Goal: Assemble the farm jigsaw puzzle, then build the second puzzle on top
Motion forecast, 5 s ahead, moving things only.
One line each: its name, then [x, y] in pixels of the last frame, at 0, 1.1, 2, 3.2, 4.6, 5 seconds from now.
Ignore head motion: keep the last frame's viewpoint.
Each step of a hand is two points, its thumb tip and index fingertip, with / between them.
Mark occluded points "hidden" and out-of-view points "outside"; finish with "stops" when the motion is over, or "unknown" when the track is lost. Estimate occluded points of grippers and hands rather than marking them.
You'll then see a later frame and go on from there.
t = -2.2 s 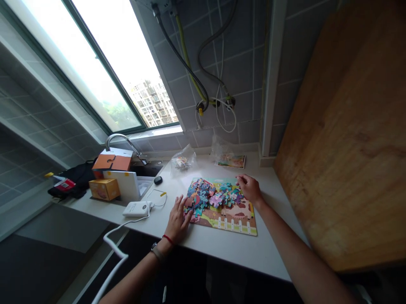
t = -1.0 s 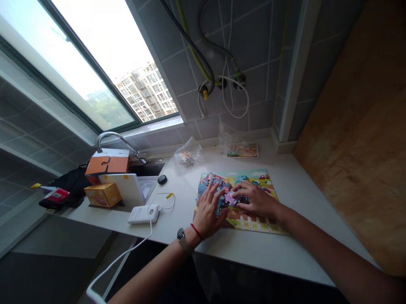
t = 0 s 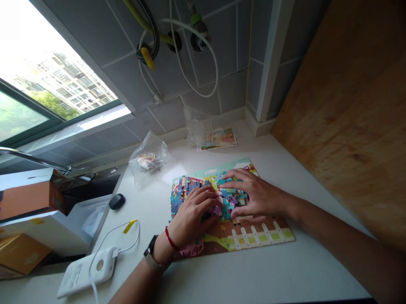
left hand: [218, 214]/[223, 206] [236, 237]/[236, 223] [217, 212]/[224, 207] [229, 242]/[227, 217] [227, 238]/[228, 220] [229, 239]/[228, 221]
right hand: [231, 213]/[220, 188] [229, 184]/[234, 165] [229, 206]/[232, 202] [239, 202]/[236, 202] [243, 211]/[230, 204] [240, 208]/[229, 203]

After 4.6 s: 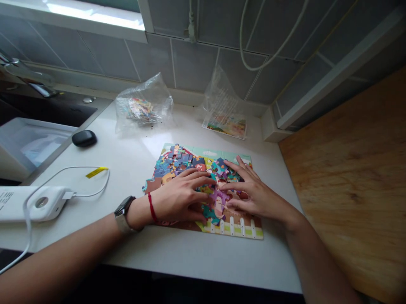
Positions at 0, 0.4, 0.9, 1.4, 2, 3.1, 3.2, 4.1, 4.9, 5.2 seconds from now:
left hand: [205, 220]/[213, 205] [208, 221]/[212, 206] [208, 223]/[215, 204] [209, 221]/[216, 201] [211, 222]/[218, 210] [219, 217]/[217, 206] [219, 214]/[215, 206] [228, 204]/[226, 198] [215, 192]/[219, 190] [214, 185]/[217, 175]
right hand: [228, 202]/[218, 191] [226, 198]/[217, 189] [221, 206]/[215, 189] [222, 198]/[216, 188] [223, 178]/[225, 161] [229, 168]/[223, 158] [233, 166]/[227, 157] [237, 168]/[228, 163] [223, 163]/[221, 155] [223, 163]/[223, 155]

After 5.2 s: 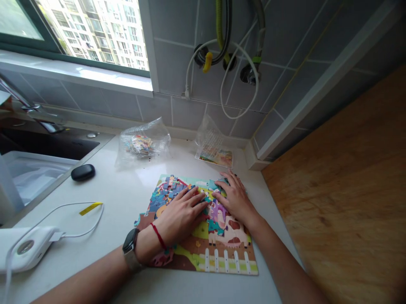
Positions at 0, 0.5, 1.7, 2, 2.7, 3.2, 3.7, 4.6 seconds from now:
dark teal puzzle piece: hidden hidden [201, 201] [200, 201] [204, 196] [199, 181] [202, 187] [202, 188]
light teal puzzle piece: hidden hidden [220, 193] [220, 193] [220, 193] [222, 193] [209, 201] [209, 200]
left hand: [207, 216]/[210, 205] [205, 216]/[207, 198] [200, 212]/[207, 195] [198, 206]/[206, 191] [199, 196]/[195, 197] [197, 186]/[188, 187] [201, 192]/[192, 192] [202, 195]/[193, 192]
right hand: [214, 192]/[214, 184] [216, 196]/[221, 189] [222, 196]/[218, 187] [223, 201]/[222, 191] [223, 202]/[226, 193] [224, 197]/[228, 193] [214, 201]/[220, 198] [213, 201]/[218, 194]

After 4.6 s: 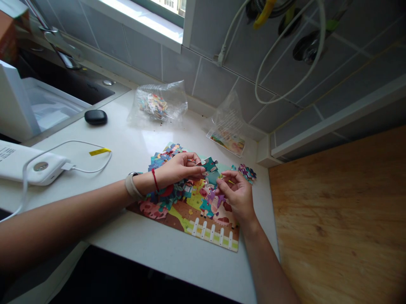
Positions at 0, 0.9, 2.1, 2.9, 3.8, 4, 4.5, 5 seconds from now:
dark teal puzzle piece: [209, 165] [209, 167] [207, 173] [204, 172] [203, 173] stops
light teal puzzle piece: [214, 177] [214, 179] [211, 189] [219, 175] [219, 178] [219, 179] [217, 180] [214, 181]
left hand: [208, 170]/[198, 166] [208, 172]/[199, 167] [209, 180]/[201, 175] [208, 180]/[199, 170] [205, 184]/[199, 171] [206, 183]/[200, 171] [206, 184]/[202, 173] [207, 182]/[203, 170]
right hand: [217, 180]/[222, 175] [216, 181]/[216, 174] [213, 192]/[219, 179] [218, 178]/[225, 173] stops

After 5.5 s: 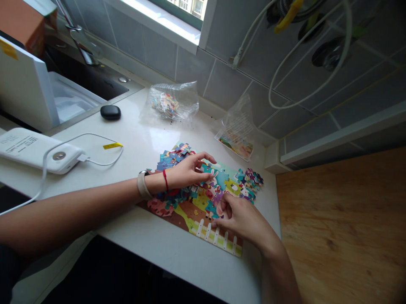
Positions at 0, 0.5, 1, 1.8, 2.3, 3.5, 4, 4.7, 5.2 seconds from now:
dark teal puzzle piece: [208, 171] [210, 176] [207, 194] [203, 205] stops
light teal puzzle piece: [221, 178] [223, 185] [219, 204] [218, 211] stops
teal and white puzzle piece: [213, 210] [228, 192] [217, 194] [211, 206] stops
left hand: [215, 179]/[214, 166] [216, 184]/[217, 175] [210, 200]/[215, 193] [210, 200]/[213, 195] [209, 198]/[210, 195] [203, 217]/[209, 197] [214, 194]/[210, 193] [185, 183]/[206, 160] [189, 169]/[204, 160]
right hand: [213, 223]/[223, 214] [224, 195]/[227, 193] [221, 195]/[216, 191] [215, 202]/[219, 202] [215, 204]/[216, 205] [216, 219]/[218, 206] [233, 182]/[232, 189] [235, 183]/[232, 189] [238, 182]/[233, 187]

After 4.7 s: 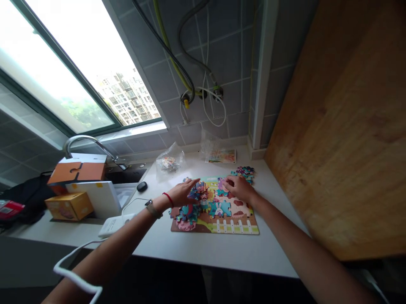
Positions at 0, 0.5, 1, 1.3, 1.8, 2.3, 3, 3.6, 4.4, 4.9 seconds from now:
red and navy puzzle piece: hidden [201, 186] [205, 185] [208, 188] [219, 179] [222, 175] [216, 186] [233, 169] [228, 178] [227, 184]
orange and teal puzzle piece: hidden hidden hidden hidden [205, 185] [203, 174] [206, 182] [227, 172] [222, 177] [219, 182]
left hand: [196, 202]/[201, 180] [195, 192]/[203, 181] [198, 186]/[198, 181] [209, 190]/[202, 193] [206, 190]/[205, 180] [202, 174]/[203, 177] [206, 183]/[205, 187] [193, 193]/[196, 181] [187, 207]/[185, 193] [189, 196]/[189, 185]
right hand: [224, 183]/[226, 188] [224, 181]/[226, 186] [222, 184]/[223, 189] [211, 196]/[215, 198] [217, 182]/[223, 192] [220, 178]/[226, 187] [213, 188]/[218, 192] [228, 173]/[232, 176] [224, 179]/[227, 180] [219, 184]/[224, 188]

